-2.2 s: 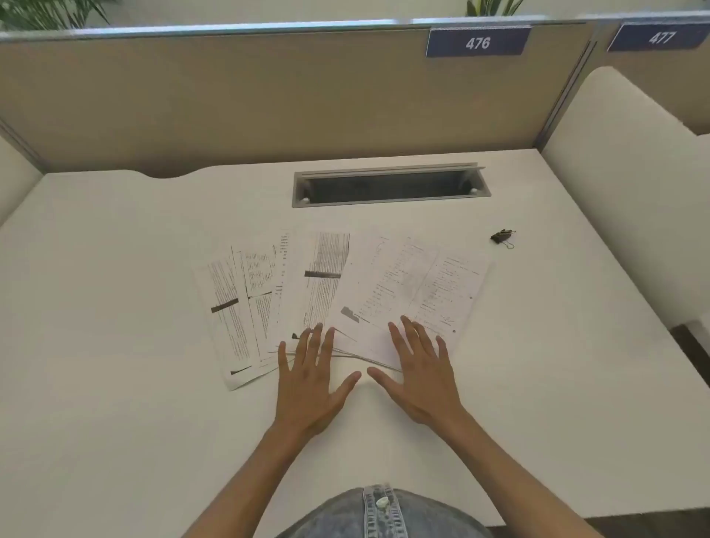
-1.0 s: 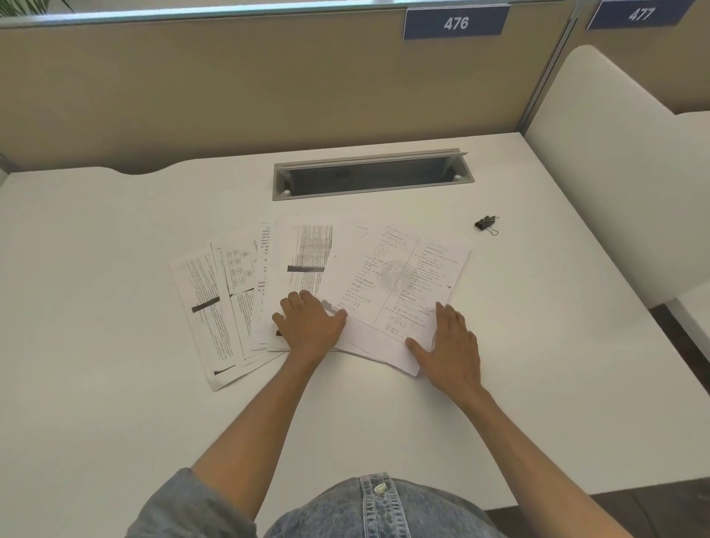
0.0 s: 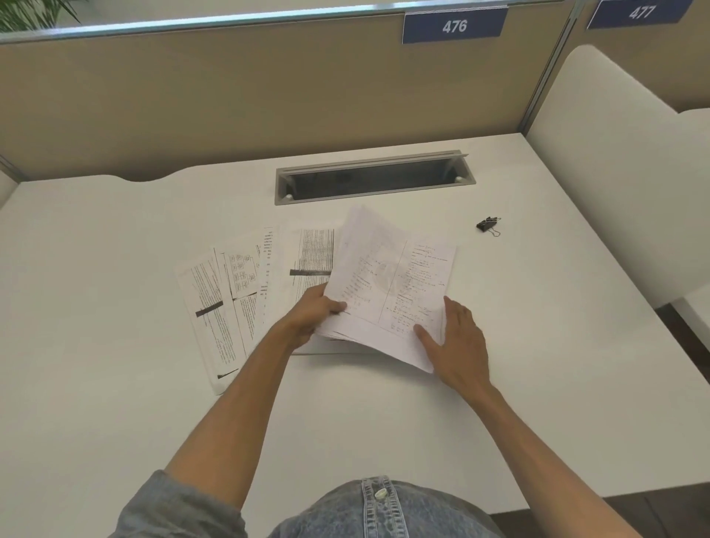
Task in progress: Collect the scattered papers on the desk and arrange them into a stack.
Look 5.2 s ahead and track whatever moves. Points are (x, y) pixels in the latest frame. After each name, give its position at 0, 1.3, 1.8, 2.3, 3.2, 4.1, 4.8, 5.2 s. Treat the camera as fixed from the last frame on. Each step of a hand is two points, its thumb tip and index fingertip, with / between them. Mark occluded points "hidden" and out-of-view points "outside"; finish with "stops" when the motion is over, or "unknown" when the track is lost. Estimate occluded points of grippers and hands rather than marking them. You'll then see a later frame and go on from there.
stack of printed papers: (388, 288) (375, 260) (395, 255) (389, 262) (375, 266) (376, 261) (374, 262) (375, 270)
left hand: (344, 308)/(351, 293) (336, 279)/(338, 274) (286, 304)/(254, 316) (298, 319)/(244, 299) (320, 303)/(312, 272) (314, 251)/(324, 243) (329, 228)/(327, 205) (341, 271)/(342, 255)
right hand: (420, 324)/(451, 297) (411, 297)/(406, 306) (434, 279)/(426, 285) (429, 285)/(422, 288) (421, 284)/(419, 280) (416, 266)/(414, 260) (415, 226)/(426, 207) (410, 257)/(415, 241)

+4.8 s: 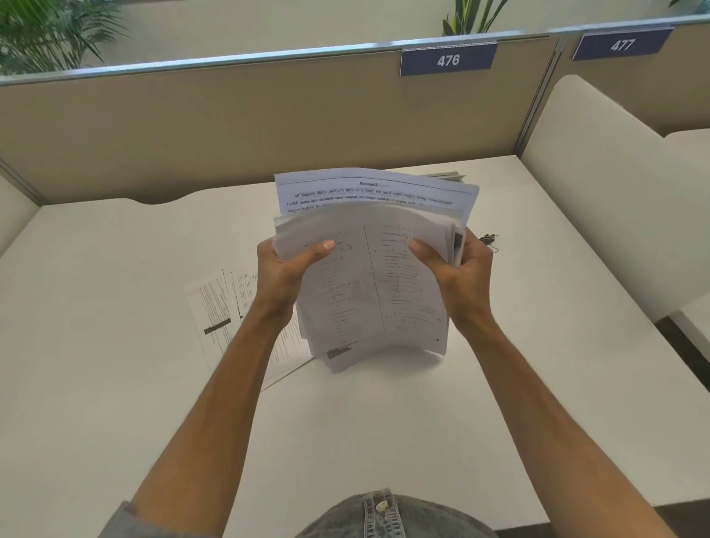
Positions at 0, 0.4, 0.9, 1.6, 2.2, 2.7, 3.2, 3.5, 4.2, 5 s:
stack of printed papers: (374, 274) (376, 283) (380, 277) (380, 281) (357, 289) (368, 289) (373, 284) (371, 278) (356, 292) (364, 301)
left hand: (332, 243)/(330, 222) (344, 285)/(344, 269) (347, 268)/(342, 248) (349, 282)/(351, 268) (317, 300)/(314, 298) (277, 327)/(211, 336) (283, 336)/(264, 319) (292, 315)/(297, 300) (324, 323)/(323, 303) (267, 352)/(204, 357)
right hand: (412, 241)/(423, 224) (409, 271)/(413, 256) (408, 258)/(419, 242) (409, 272)/(411, 267) (396, 302)/(399, 320) (407, 304)/(404, 315) (411, 301)/(407, 306) (411, 294)/(408, 295) (390, 307)/(383, 310) (395, 307)/(396, 303)

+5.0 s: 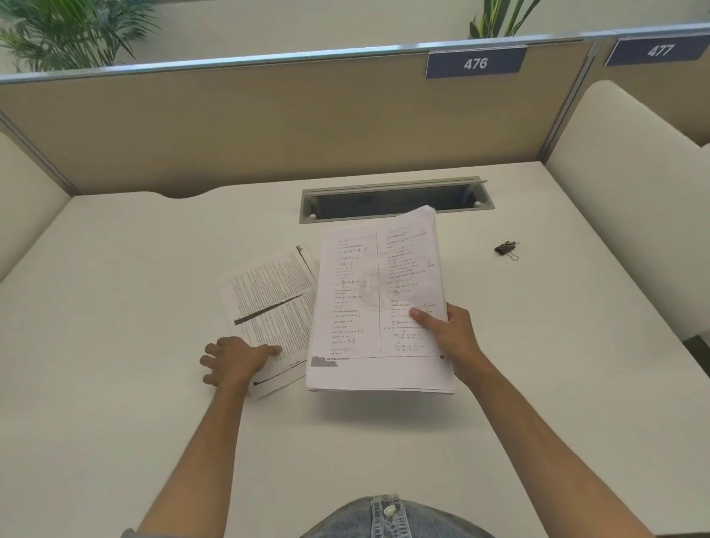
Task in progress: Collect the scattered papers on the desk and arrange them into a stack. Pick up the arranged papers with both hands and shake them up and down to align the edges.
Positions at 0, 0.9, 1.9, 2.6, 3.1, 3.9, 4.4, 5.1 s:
stack of printed papers: (379, 303) (370, 302) (369, 289) (372, 250) (382, 269) (380, 281) (341, 253) (362, 267)
left hand: (281, 349)/(220, 350) (310, 326)/(326, 317) (333, 302)/(341, 286) (332, 266)/(334, 255) (347, 240)/(344, 225) (348, 287)/(353, 278) (320, 273)/(318, 266) (229, 230)/(279, 228)
right hand: (411, 311)/(411, 307) (404, 307)/(402, 303) (403, 294)/(387, 291) (412, 270)/(410, 269) (425, 225)/(430, 222) (408, 280)/(407, 278) (412, 299)/(414, 293) (421, 292)/(422, 276)

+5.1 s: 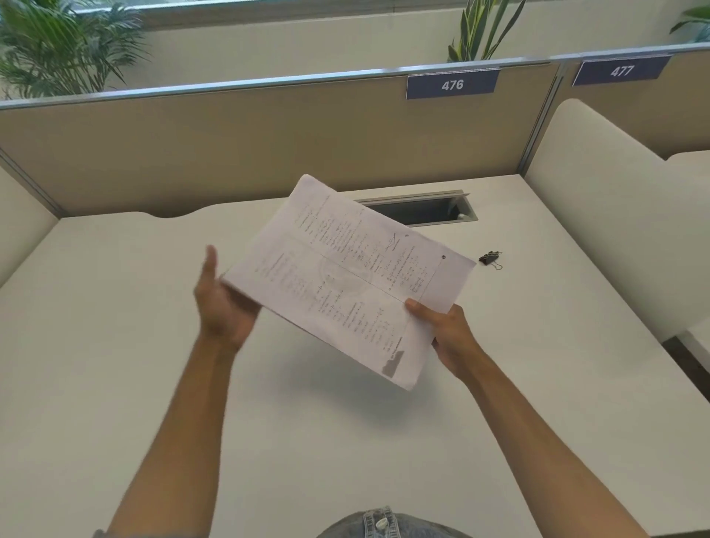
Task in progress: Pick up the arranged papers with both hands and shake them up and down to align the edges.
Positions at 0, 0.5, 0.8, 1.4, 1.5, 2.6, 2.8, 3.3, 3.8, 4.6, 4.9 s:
stack of printed papers: (348, 280) (353, 299) (353, 294) (357, 299) (358, 293) (361, 268) (358, 260) (356, 276) (348, 271) (352, 266) (357, 256)
left hand: (216, 246)/(266, 244) (308, 299)/(311, 286) (313, 299)/(306, 283) (301, 282)/(307, 283) (302, 274)/(309, 275) (331, 275)/(331, 256) (325, 264)/(330, 258) (320, 274)/(327, 270) (314, 267)/(318, 260) (316, 263)/(319, 255) (324, 261)/(333, 257)
right hand: (407, 302)/(407, 287) (404, 293)/(403, 300) (397, 296)/(402, 296) (414, 264)/(416, 255) (415, 260)/(415, 242) (397, 262)/(396, 261) (392, 262)/(390, 266) (383, 295)/(383, 287) (384, 312)/(380, 303) (382, 265)/(378, 256) (388, 261)/(381, 262)

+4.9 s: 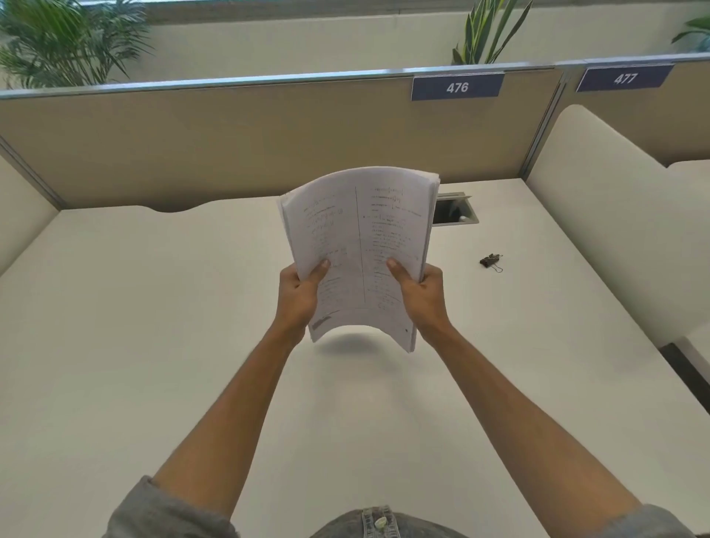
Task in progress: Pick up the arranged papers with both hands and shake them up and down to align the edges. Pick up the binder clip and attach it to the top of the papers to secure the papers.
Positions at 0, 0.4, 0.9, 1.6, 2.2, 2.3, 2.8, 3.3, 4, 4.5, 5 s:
stack of printed papers: (361, 255) (366, 281) (364, 281) (358, 291) (359, 302) (360, 303) (368, 311) (374, 319) (372, 313) stops
black binder clip: (490, 261) (490, 261) (490, 261) (490, 261) (490, 261) (490, 261) (490, 261) (490, 261) (490, 261) (487, 250) (420, 228)
left hand: (328, 259)/(336, 255) (330, 238)/(336, 237) (329, 248)/(337, 250) (270, 165)/(306, 153) (270, 179)/(293, 177) (272, 184)/(291, 179) (296, 235)/(320, 232) (320, 255)/(331, 252) (334, 254)/(345, 255) (337, 255)/(347, 259) (343, 255)/(350, 254)
right hand: (391, 260)/(384, 262) (395, 250)/(394, 245) (393, 282)/(391, 291) (394, 273)/(388, 271) (392, 280)/(385, 279) (393, 281)/(387, 280) (400, 293)/(395, 291) (401, 303)/(399, 303) (500, 247)/(509, 256) (491, 252)/(491, 255) (430, 233)/(431, 229)

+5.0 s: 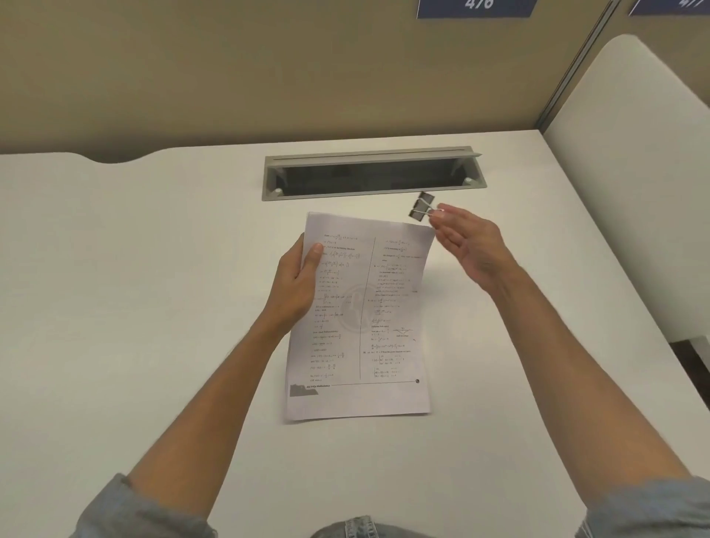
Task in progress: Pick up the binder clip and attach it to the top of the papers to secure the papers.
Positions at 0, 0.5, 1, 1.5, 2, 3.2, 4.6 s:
stack of printed papers: (361, 315) (360, 319) (360, 320) (366, 322) (374, 319) (273, 233) (203, 194)
black binder clip: (422, 206) (346, 224) (351, 220) (353, 224) (336, 208) (207, 145) (162, 140)
left hand: (325, 243)/(333, 239) (332, 243)/(340, 230) (335, 244)/(348, 238) (348, 243)/(362, 232) (332, 234)/(349, 221) (226, 317)/(224, 276) (177, 241)/(148, 229)
right hand: (435, 215)/(435, 206) (351, 235)/(357, 205) (368, 213)/(368, 211) (365, 220)/(361, 212) (388, 230)/(401, 132) (323, 271)/(323, 259) (248, 238)/(264, 228)

